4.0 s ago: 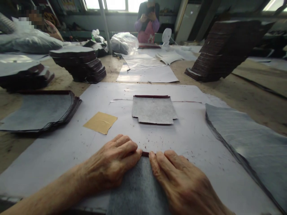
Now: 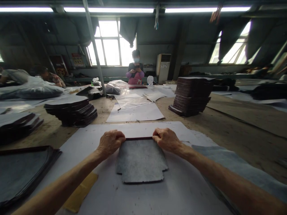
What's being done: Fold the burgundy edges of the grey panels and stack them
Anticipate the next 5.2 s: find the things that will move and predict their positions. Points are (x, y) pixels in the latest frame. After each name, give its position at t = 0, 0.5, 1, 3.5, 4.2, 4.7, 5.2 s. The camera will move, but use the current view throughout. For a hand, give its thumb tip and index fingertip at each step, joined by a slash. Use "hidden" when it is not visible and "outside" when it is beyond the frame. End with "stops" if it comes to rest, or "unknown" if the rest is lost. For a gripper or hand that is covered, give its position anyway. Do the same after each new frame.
grey panel with burgundy edge: (265, 201) (265, 201) (265, 201) outside outside outside outside
left hand: (125, 137)/(124, 139) (132, 148)/(133, 140) outside/(165, 212) outside outside (160, 211)/(156, 174) outside
right hand: (151, 135)/(154, 136) (159, 134)/(161, 133) unknown

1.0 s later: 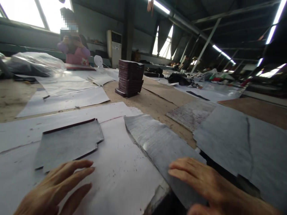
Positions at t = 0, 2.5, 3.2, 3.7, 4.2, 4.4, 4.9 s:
grey panel with burgundy edge: (184, 164) outside outside outside outside outside outside
left hand: (85, 187)/(91, 168) outside/(75, 210) (87, 192)/(91, 182) (62, 168)/(61, 143) (101, 188)/(104, 178) (101, 184)/(108, 177) (104, 189)/(113, 183)
right hand: (187, 194)/(174, 174) outside outside outside outside outside outside

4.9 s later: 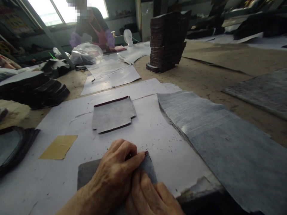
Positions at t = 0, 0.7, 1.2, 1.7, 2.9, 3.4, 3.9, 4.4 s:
grey panel with burgundy edge: (119, 190) (127, 191) (130, 193) (125, 192) (106, 193) (97, 195) (96, 193) (94, 193)
left hand: (138, 159)/(147, 157) (136, 161)/(146, 158) (116, 166)/(132, 157) (121, 166)/(132, 160) (104, 169)/(116, 163) (86, 173)/(101, 164) (83, 171)/(98, 161) (78, 176)/(92, 165)
right hand: (139, 190)/(130, 182) (162, 167)/(148, 154) (157, 171)/(144, 156) (154, 160)/(140, 156) (123, 169)/(118, 159) (117, 171)/(109, 163) (105, 174)/(100, 170) (103, 173)/(96, 168)

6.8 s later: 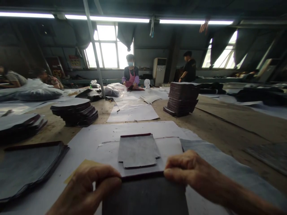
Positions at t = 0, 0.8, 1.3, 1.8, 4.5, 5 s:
grey panel with burgundy edge: (144, 197) (140, 154) (134, 154) (140, 150) stops
grey panel with burgundy edge: (247, 188) (247, 188) (247, 188) (247, 188) outside outside
left hand: (118, 179)/(118, 184) (127, 134)/(128, 135) (125, 136)/(127, 135) (148, 187)/(148, 170) (152, 165)/(162, 190) outside/(156, 211)
right hand: (166, 174)/(175, 185) (146, 131)/(149, 133) unknown

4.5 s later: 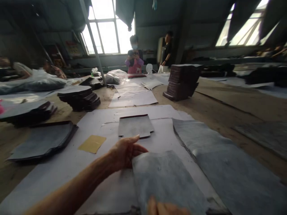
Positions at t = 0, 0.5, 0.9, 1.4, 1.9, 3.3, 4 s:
grey panel with burgundy edge: (165, 184) (140, 196) (145, 192) (138, 188) (145, 193) (154, 188) (151, 186)
left hand: (143, 135)/(150, 152) (143, 169)/(145, 165) (144, 165)/(152, 160) (142, 154)/(145, 148) (150, 166)/(155, 162) (151, 166)/(162, 163) (142, 168)/(152, 165)

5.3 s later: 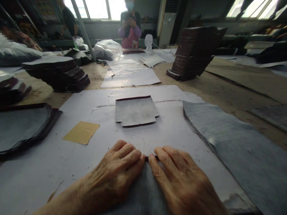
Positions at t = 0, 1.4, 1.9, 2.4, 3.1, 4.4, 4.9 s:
grey panel with burgundy edge: (143, 191) (125, 193) (126, 189) (126, 186) (128, 185) (139, 154) (138, 115)
left hand: (139, 165)/(148, 162) (103, 166)/(120, 159) (106, 169)/(122, 160) (93, 180)/(112, 171) (99, 194)/(112, 179) (111, 138)/(113, 144) (124, 97)/(121, 100)
right hand: (167, 173)/(151, 159) (140, 170)/(128, 160) (134, 172)/(125, 162) (131, 168)/(118, 164) (128, 167)/(109, 159) (163, 134)/(166, 140) (146, 93)/(149, 97)

